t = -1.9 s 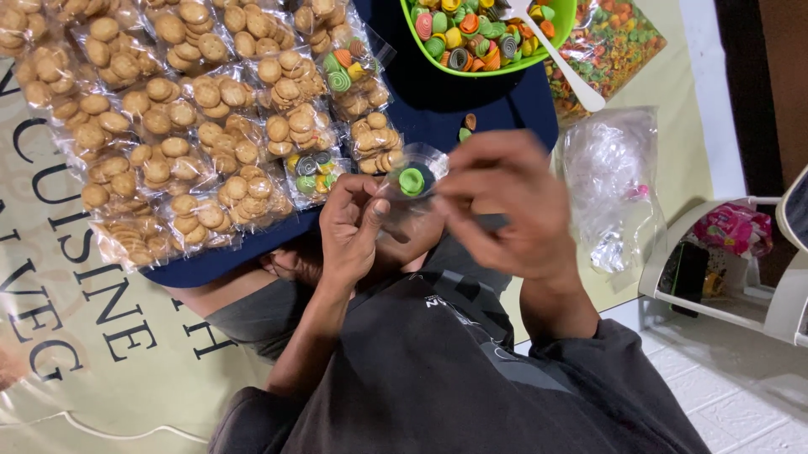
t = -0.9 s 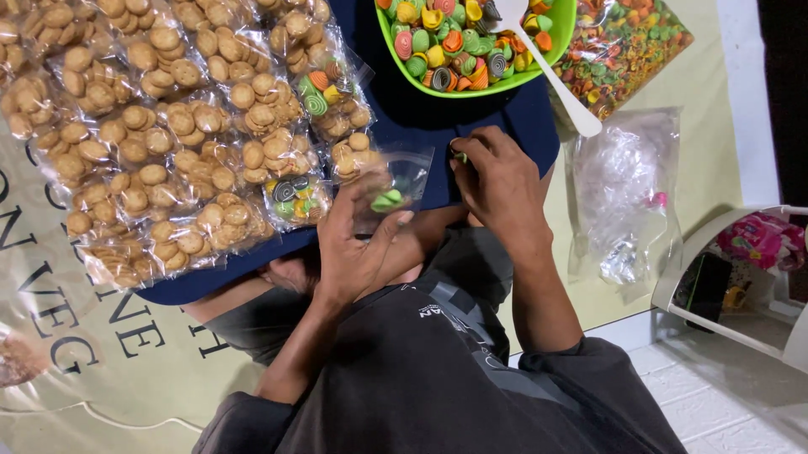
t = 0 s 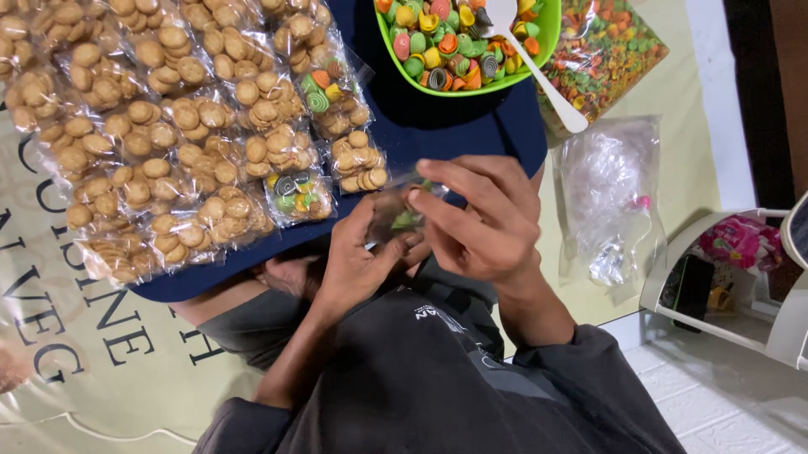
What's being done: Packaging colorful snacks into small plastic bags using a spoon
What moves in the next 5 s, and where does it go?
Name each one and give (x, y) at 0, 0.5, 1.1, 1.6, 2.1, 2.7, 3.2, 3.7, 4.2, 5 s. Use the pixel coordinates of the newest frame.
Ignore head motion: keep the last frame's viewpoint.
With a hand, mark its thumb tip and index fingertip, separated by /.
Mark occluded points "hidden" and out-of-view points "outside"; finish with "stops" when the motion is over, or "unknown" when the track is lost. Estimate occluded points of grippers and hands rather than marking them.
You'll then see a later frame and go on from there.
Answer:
small clear zip bag: (404, 211) (385, 194) (621, 391) (566, 365) (388, 228) (384, 221) (376, 190) (373, 207) (369, 200) (378, 209)
white plastic spoon: (529, 63) (529, 63) (535, 50) (533, 48) (518, 43) (544, 42) (513, 107) (476, 157) (496, 153) (524, 36)
pair of green and brown snack pieces: (424, 187) (383, 216) (451, 288) (544, 387) (386, 246) (383, 238) (371, 213) (373, 218) hidden hidden
spoonful of dark, orange and yellow snacks: hidden hidden hidden hidden hidden outside (424, 86) (384, 151) (365, 213) (377, 224)
left hand: (416, 230)/(411, 198) (400, 228)/(389, 183) (535, 417)/(605, 380) (499, 411)/(578, 357) (402, 270)/(388, 219) (397, 251)/(387, 208) (387, 235)/(372, 180) (390, 241)/(374, 183) (388, 239)/(378, 189) (386, 223)/(393, 202)
right hand: (437, 186)/(408, 194) (546, 162)/(561, 164) (587, 95)/(574, 90) (593, 84)/(581, 85) (579, 74)/(567, 76) (627, 74)/(608, 80) (640, 130)/(621, 138) (593, 181)/(575, 181) (626, 205)/(609, 204) (582, 74)/(553, 81)

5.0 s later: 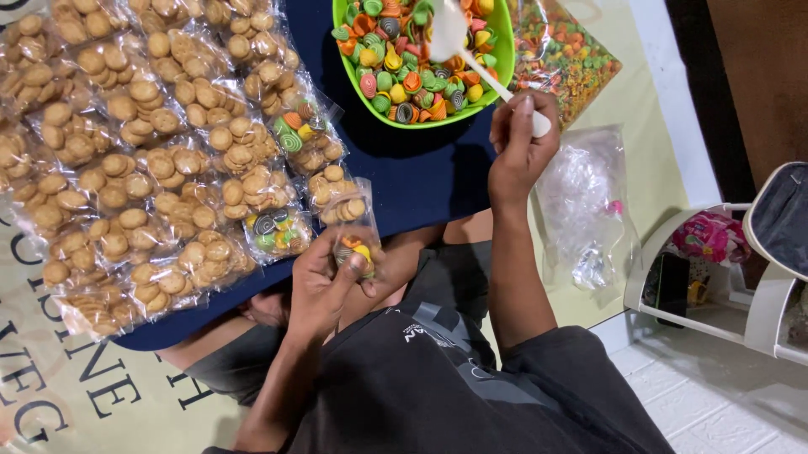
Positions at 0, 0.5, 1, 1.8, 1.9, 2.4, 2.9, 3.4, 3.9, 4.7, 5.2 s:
small clear zip bag: (355, 240) (361, 236) (356, 227) (343, 234) (342, 237) (319, 215) (329, 230) (339, 216) (344, 216) (345, 214) (344, 232)
white plastic spoon: (477, 69) (492, 66) (490, 72) (448, 169) (436, 181) (479, 121) (509, 85) (489, 81) (499, 76) (475, 126) (428, 178)
spoonful of dark, orange and yellow snacks: (355, 255) (360, 251) (355, 246) (338, 244) (337, 244) hidden hidden hidden hidden hidden hidden
spoonful of green and tan snacks: hidden (432, 37) (443, 33) (371, 166) (357, 183) (343, 209) (330, 235) (341, 231) (345, 230) (343, 230) (346, 237)
spoonful of orange, yellow and green snacks: hidden hidden hidden hidden hidden hidden hidden (436, 47) (448, 40) (402, 111) (351, 185)
left hand: (363, 253)/(369, 231) (371, 254)/(377, 233) (370, 255)/(364, 221) (364, 267)/(343, 206) (364, 266)/(341, 203) (338, 245)/(328, 209) (326, 241)/(333, 207) (360, 250)/(350, 214) (357, 247)/(351, 214) (357, 259)/(347, 209) (360, 260)/(342, 206)
right hand: (533, 102)/(508, 108) (555, 100)/(535, 103) (569, 104)/(550, 108) (562, 188)/(544, 192) (550, 204)/(532, 207) (585, 166)/(568, 170) (556, 124)/(536, 130) (550, 108)/(531, 114) (563, 111)/(544, 115) (583, 151)/(563, 158) (546, 196)/(524, 205)

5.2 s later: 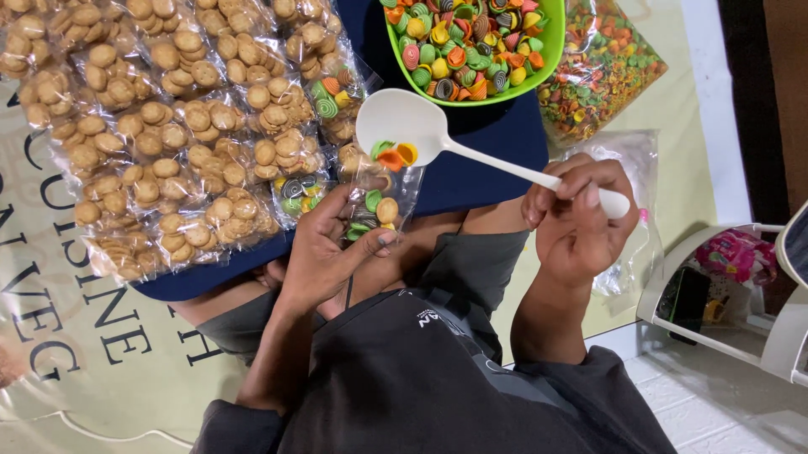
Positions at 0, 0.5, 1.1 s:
small clear zip bag: (380, 202) (362, 188) (350, 189)
white plastic spoon: (473, 155) (540, 90) (515, 66)
spoonful of orange, yellow and green snacks: (394, 154) (370, 195) (365, 201)
left hand: (393, 232)/(381, 175) (378, 223)/(364, 175) (363, 223)/(352, 177)
right hand: (599, 185)/(571, 194) (637, 164)/(612, 160) (546, 110)/(554, 98)

